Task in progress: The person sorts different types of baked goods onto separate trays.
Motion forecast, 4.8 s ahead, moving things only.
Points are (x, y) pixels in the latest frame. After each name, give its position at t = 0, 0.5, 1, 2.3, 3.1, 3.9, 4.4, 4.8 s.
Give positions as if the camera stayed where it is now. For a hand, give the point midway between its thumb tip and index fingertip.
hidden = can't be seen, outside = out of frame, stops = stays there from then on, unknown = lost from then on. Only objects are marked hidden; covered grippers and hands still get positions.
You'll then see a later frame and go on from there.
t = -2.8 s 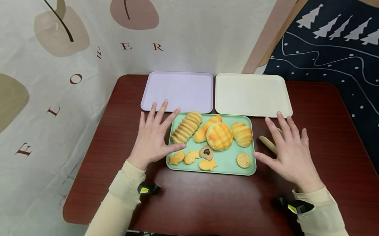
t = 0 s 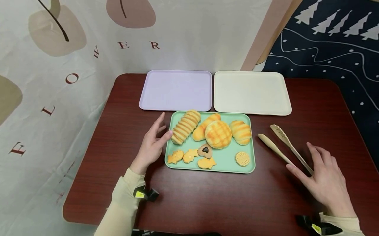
cream serving tongs: (287, 149) (287, 149) (286, 148) (281, 144) (260, 145) (256, 144) stops
left hand: (162, 122) (161, 123) (163, 127) (164, 130) stops
right hand: (295, 154) (295, 159) (293, 166) (292, 165) (277, 164) (273, 167) (270, 168) (268, 161)

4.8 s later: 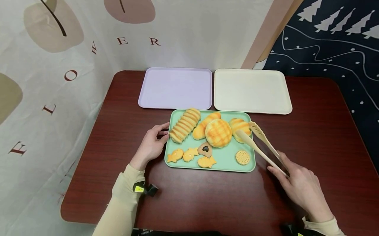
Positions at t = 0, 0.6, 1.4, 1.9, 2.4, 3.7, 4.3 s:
cream serving tongs: (264, 147) (266, 148) (269, 145) (272, 139) (267, 128) (225, 97) (217, 96)
small striped bread roll: (240, 130) (241, 131) (242, 127) (244, 121) (241, 109) (203, 87) (198, 88)
right hand: (268, 161) (271, 160) (274, 158) (277, 151) (273, 138) (232, 105) (223, 102)

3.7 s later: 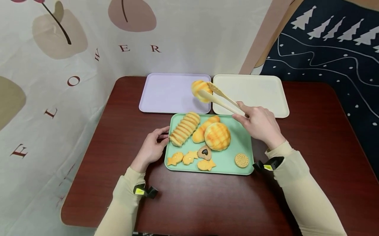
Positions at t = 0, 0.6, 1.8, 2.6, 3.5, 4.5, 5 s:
cream serving tongs: (223, 101) (216, 99) (217, 99) (239, 116) (252, 147) stops
right hand: (230, 109) (221, 106) (223, 105) (247, 125) (260, 155) (257, 159) (262, 159)

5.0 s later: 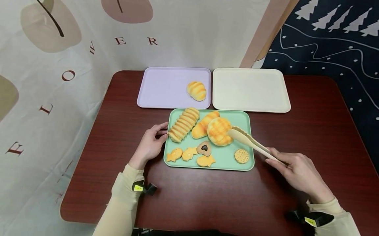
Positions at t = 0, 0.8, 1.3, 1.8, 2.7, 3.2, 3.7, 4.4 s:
cream serving tongs: (253, 144) (259, 142) (258, 142) (255, 142) (261, 139) (257, 132) (253, 125) (233, 109)
round crosshatched bun: (220, 131) (223, 130) (223, 130) (221, 129) (223, 126) (221, 120) (216, 114) (200, 103)
right hand: (263, 156) (268, 153) (266, 151) (264, 152) (270, 151) (266, 145) (262, 136) (241, 118)

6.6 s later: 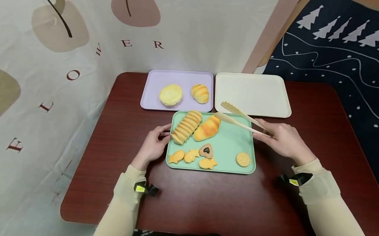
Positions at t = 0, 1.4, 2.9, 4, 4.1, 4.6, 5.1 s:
cream serving tongs: (244, 121) (238, 124) (242, 127) (257, 132) (259, 132) (265, 139) (255, 138)
golden croissant: (208, 128) (208, 128) (208, 129) (219, 131) (222, 131) (225, 130) (225, 128)
right hand: (250, 126) (245, 129) (248, 131) (266, 139) (268, 140) (271, 145) (262, 144)

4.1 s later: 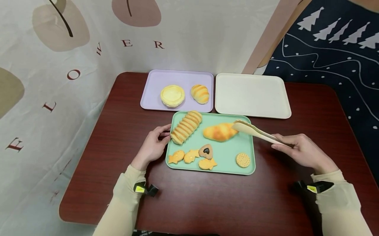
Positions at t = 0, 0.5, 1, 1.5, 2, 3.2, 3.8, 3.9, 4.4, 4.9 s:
cream serving tongs: (259, 133) (264, 140) (254, 139) (253, 139) (256, 137) (246, 111) (235, 100) (232, 99) (220, 93) (207, 91)
golden croissant: (221, 132) (225, 130) (225, 129) (224, 129) (226, 125) (218, 97) (207, 86) (205, 84) (194, 79) (185, 81)
right hand: (268, 141) (271, 146) (262, 145) (261, 146) (264, 144) (255, 119) (243, 107) (241, 105) (226, 99) (213, 96)

